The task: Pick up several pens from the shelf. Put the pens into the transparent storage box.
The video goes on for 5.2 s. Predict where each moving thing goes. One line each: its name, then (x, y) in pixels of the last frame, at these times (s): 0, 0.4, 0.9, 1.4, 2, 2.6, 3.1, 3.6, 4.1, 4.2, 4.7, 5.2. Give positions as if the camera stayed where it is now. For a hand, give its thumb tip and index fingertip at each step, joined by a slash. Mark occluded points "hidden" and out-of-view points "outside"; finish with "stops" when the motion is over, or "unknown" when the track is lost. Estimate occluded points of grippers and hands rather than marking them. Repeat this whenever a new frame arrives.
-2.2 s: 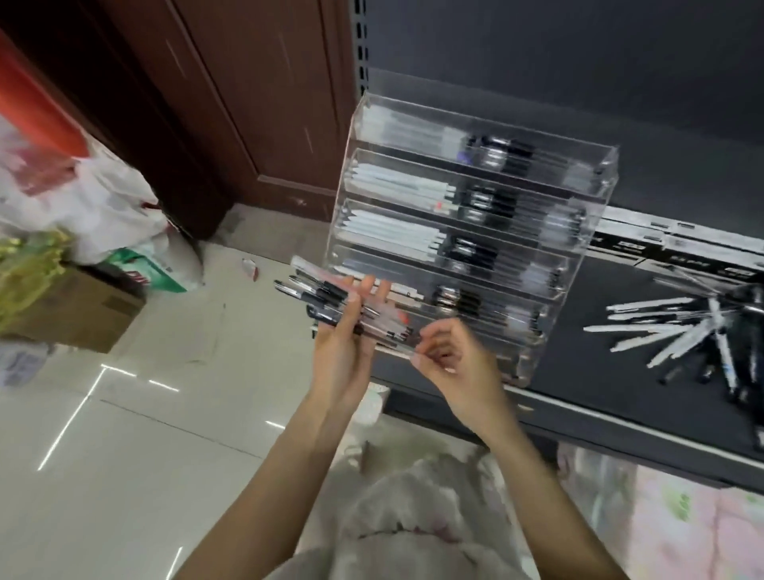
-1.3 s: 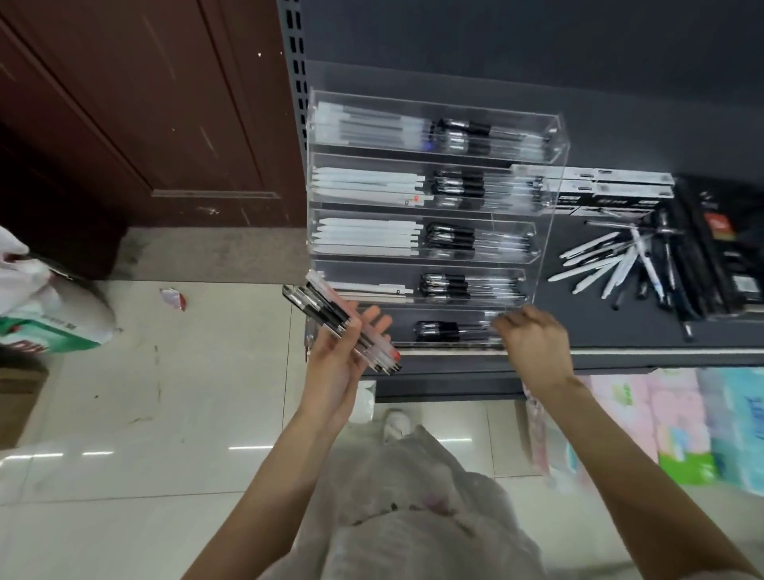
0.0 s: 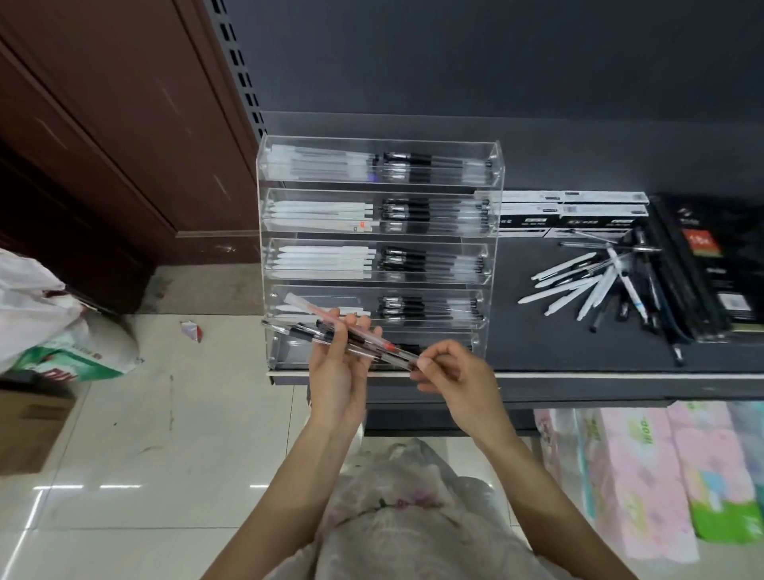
translucent red gel pen: (343, 324) (306, 329) (311, 345) (332, 336) (352, 181) (320, 167) (331, 168) stops
clear pen with black grip: (370, 340) (436, 338) (418, 345) hidden hidden hidden hidden hidden hidden hidden hidden hidden
clear pen with black grip: (335, 341) (310, 348) (314, 365) (331, 358) (279, 312) (286, 257) (393, 301) (420, 348) hidden hidden hidden hidden
clear pen with black grip: (319, 338) (289, 343) (294, 359) (314, 351) (257, 300) (250, 256) (322, 303) (305, 344) (384, 341) (416, 338) (425, 347) (430, 337)
left hand: (342, 322)/(345, 309) (314, 329)/(315, 317) (316, 347)/(319, 331) (338, 339)/(341, 321) (269, 288)/(296, 270) (272, 239)/(295, 234) (350, 293)/(365, 292) (332, 333)/(322, 329) (389, 337)/(386, 332) (363, 326)/(359, 322) (380, 344)/(379, 341) (402, 328)/(402, 319)
right hand: (420, 360)/(420, 363) (481, 338)/(474, 333) (479, 364)/(462, 359) (400, 344)/(396, 339) (390, 198)/(386, 194) (356, 151)/(338, 144) (414, 313)/(409, 304) (433, 354)/(423, 353) (422, 355)/(420, 346) (457, 352)/(456, 344) (479, 389)/(463, 373) (475, 360)/(465, 346)

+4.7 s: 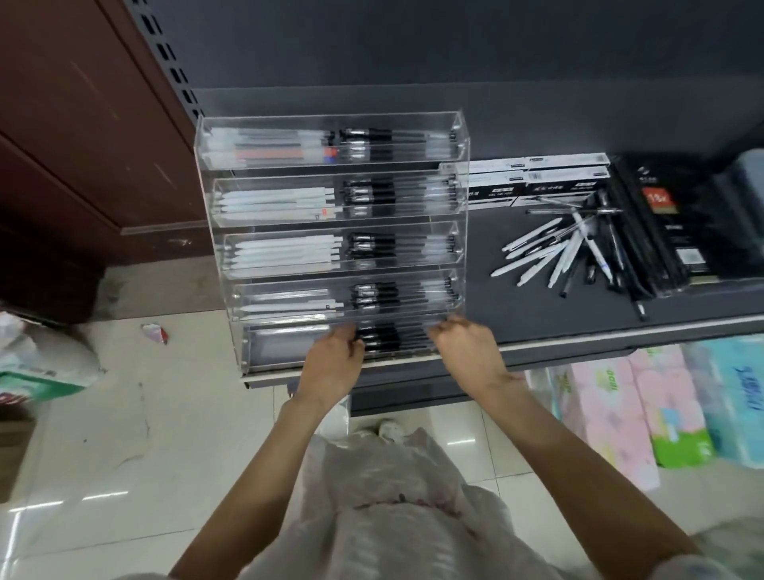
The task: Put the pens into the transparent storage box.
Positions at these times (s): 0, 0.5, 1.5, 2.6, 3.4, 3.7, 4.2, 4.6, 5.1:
clear pen with black grip: hidden hidden hidden (533, 222) (615, 242) (594, 274) (563, 252) (582, 260) (668, 187)
white retractable pen: hidden hidden hidden (513, 247) (620, 257) (653, 213) (604, 254) (596, 279) (593, 279)
white retractable pen: hidden hidden hidden hidden (624, 271) (606, 301) (586, 264) (603, 281) (601, 275)
left hand: (357, 335)/(356, 331) (378, 318)/(377, 308) (543, 247)/(518, 226) (529, 235)/(521, 243) (632, 253)/(645, 247) (611, 285)/(627, 280) (581, 246)/(589, 232) (602, 265)/(612, 258) (598, 263)/(595, 250)
right hand: (460, 368)/(443, 354) (454, 341)/(444, 329) (575, 293)/(568, 260) (574, 287)/(567, 257) (636, 224)/(626, 209) (698, 165)/(709, 166) (625, 280)/(640, 280) (627, 219)/(617, 202) (693, 200)/(704, 195)

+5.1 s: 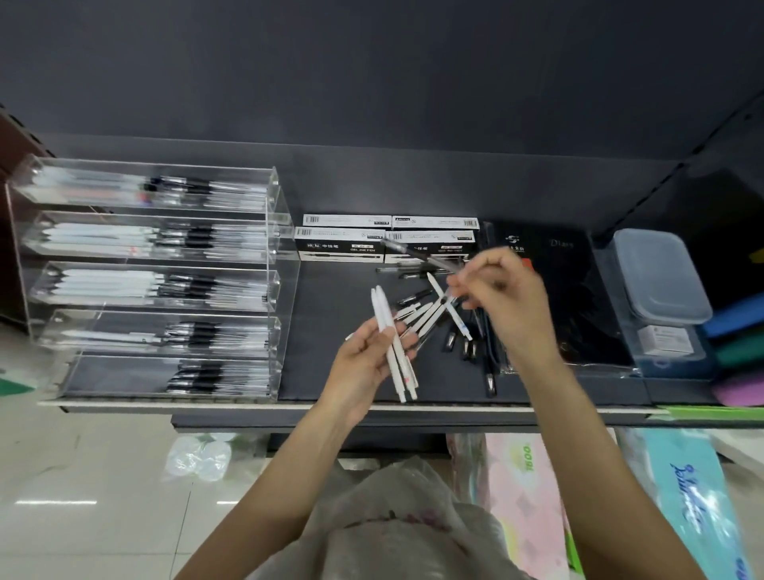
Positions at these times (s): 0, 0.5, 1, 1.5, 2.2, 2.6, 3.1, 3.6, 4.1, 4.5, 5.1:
clear pen with black grip: (430, 259) (376, 320) (156, 350) (166, 352) (226, 373) hidden hidden hidden hidden hidden hidden
white retractable pen: (389, 344) (351, 335) (155, 370) (28, 384) (63, 370) (43, 360) (103, 333) (80, 329) (47, 324) hidden hidden
white retractable pen: (399, 342) (358, 331) (161, 365) (38, 378) (73, 365) (44, 367) outside (11, 373) (40, 349) (93, 325) (84, 327)
left hand: (392, 329)/(400, 315) (355, 320)/(358, 311) (162, 358)/(170, 362) (31, 373)/(50, 365) (65, 362)/(83, 355) (48, 358)/(69, 350) outside/(14, 355) (14, 362)/(26, 357) (36, 340)/(57, 332) (54, 356)/(63, 330) (89, 347)/(104, 329)
right hand: (456, 275)/(463, 272) (394, 344)/(392, 340) (193, 374)/(190, 374) (187, 363)/(178, 353) (266, 406)/(244, 386) (68, 383)/(69, 373) (141, 334)/(127, 329) (93, 329)/(101, 329) (75, 365)/(68, 352) (148, 337)/(141, 337) (120, 333)/(110, 318)

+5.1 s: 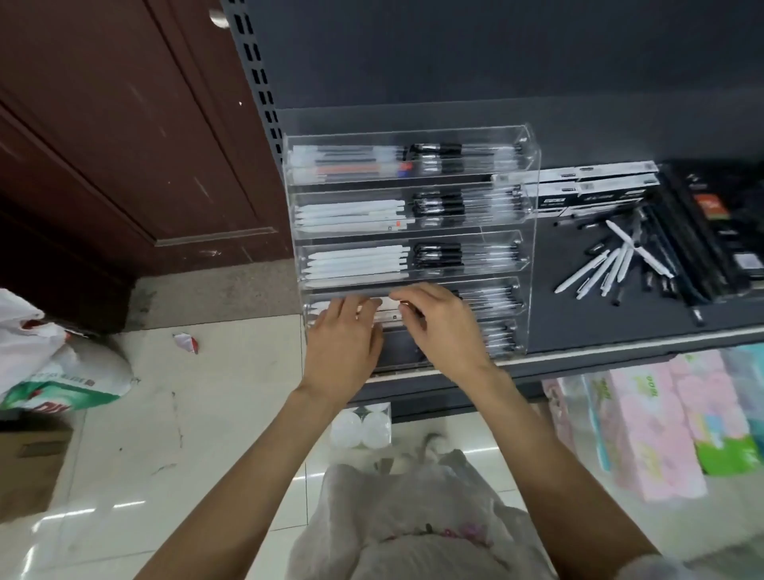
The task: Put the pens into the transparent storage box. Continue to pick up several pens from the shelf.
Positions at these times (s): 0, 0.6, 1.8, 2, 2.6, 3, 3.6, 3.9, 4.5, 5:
white retractable pen: hidden hidden (586, 256) (569, 272) (571, 270) (590, 268) (629, 265) (652, 278) (664, 277) (688, 277)
clear pen with black grip: hidden hidden hidden hidden hidden (609, 223) (666, 190) (685, 199) (651, 189) (666, 190)
clear pen with black grip: hidden hidden hidden hidden hidden hidden (658, 187) (682, 186) (643, 179) (652, 181)
clear pen with black grip: hidden hidden hidden hidden hidden hidden (659, 196) (702, 189) (752, 138) (663, 194)
left hand: (375, 324)/(374, 307) (608, 298)/(607, 266) (598, 251)/(567, 231) (595, 250)/(564, 238) (570, 262)/(566, 246) (595, 235)/(581, 234) (646, 208)/(652, 224) (668, 219)/(674, 231) (645, 206)/(666, 211) (663, 203)/(675, 208)
right hand: (407, 307)/(393, 294) (674, 329)/(678, 300) (639, 287)/(648, 254) (640, 285)/(648, 252) (644, 289)/(651, 254) (649, 285)/(657, 252) (686, 220)/(675, 210) (728, 172)/(717, 166) outside (678, 232)/(685, 227)

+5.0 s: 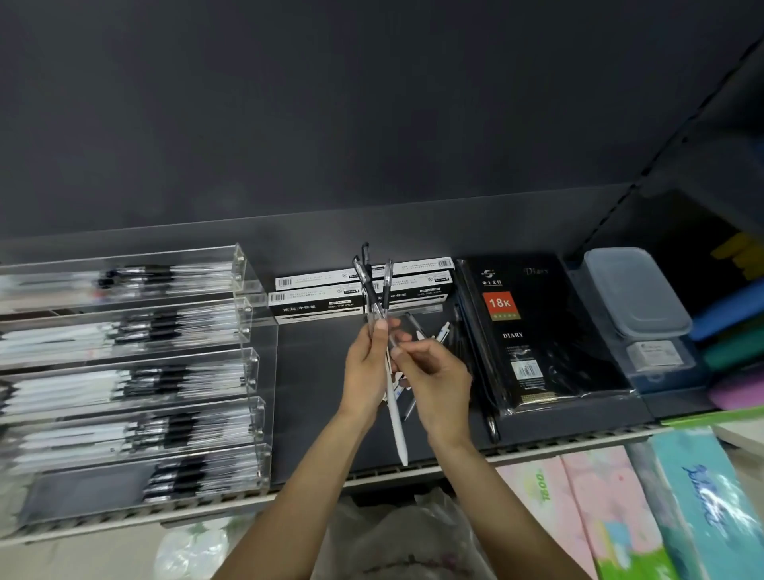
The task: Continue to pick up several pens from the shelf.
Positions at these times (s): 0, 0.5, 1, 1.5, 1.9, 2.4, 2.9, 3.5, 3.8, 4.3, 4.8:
white retractable pen: (394, 407) (439, 381) (415, 346) (413, 374) (421, 411) outside (39, 517) (36, 447) outside hidden hidden
clear pen with black grip: (386, 305) (355, 305) (402, 337) (412, 356) (414, 402) (213, 577) outside outside outside (68, 499) (77, 511)
clear pen with black grip: (369, 297) (338, 293) (389, 321) (399, 343) (400, 389) outside outside outside outside outside outside
clear pen with black grip: (377, 311) (349, 303) (393, 341) (398, 367) (395, 425) outside outside outside outside outside outside
left hand: (382, 320)/(400, 323) (353, 314)/(372, 326) (386, 361)/(405, 360) (395, 390)/(419, 386) (403, 445)/(428, 444) outside/(263, 576) outside outside outside outside outside
right hand: (396, 351)/(395, 348) (441, 387)/(440, 379) (410, 320)/(412, 330) (393, 341)/(399, 349) (397, 373)/(402, 381) (194, 576)/(205, 539) (64, 512)/(59, 512) (68, 449)/(63, 445) outside (99, 513)/(85, 502) (108, 488)/(102, 494)

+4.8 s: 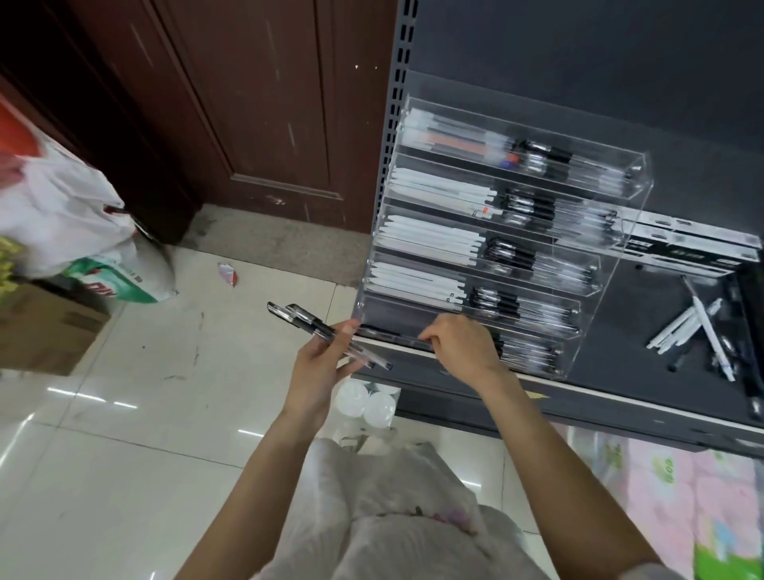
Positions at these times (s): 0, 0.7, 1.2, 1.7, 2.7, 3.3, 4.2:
clear pen with black grip: (338, 336) (428, 325) (407, 329) hidden hidden hidden hidden
clear pen with black grip: (319, 332) (323, 325) (322, 343) (364, 331) (407, 328) (456, 337) hidden
clear pen with black grip: hidden hidden hidden hidden hidden outside (762, 311)
left hand: (349, 322)/(361, 317) (352, 313)/(362, 309) (346, 334)/(346, 329) (387, 322)/(393, 324) (376, 332)/(369, 332) (623, 389)/(618, 378) (678, 338)/(663, 307)
right hand: (434, 329)/(416, 332) (458, 335)/(452, 329) (433, 323)/(424, 322) (404, 352)/(398, 340) (461, 334)/(431, 313) (654, 421)/(645, 405) (716, 348)/(708, 320)

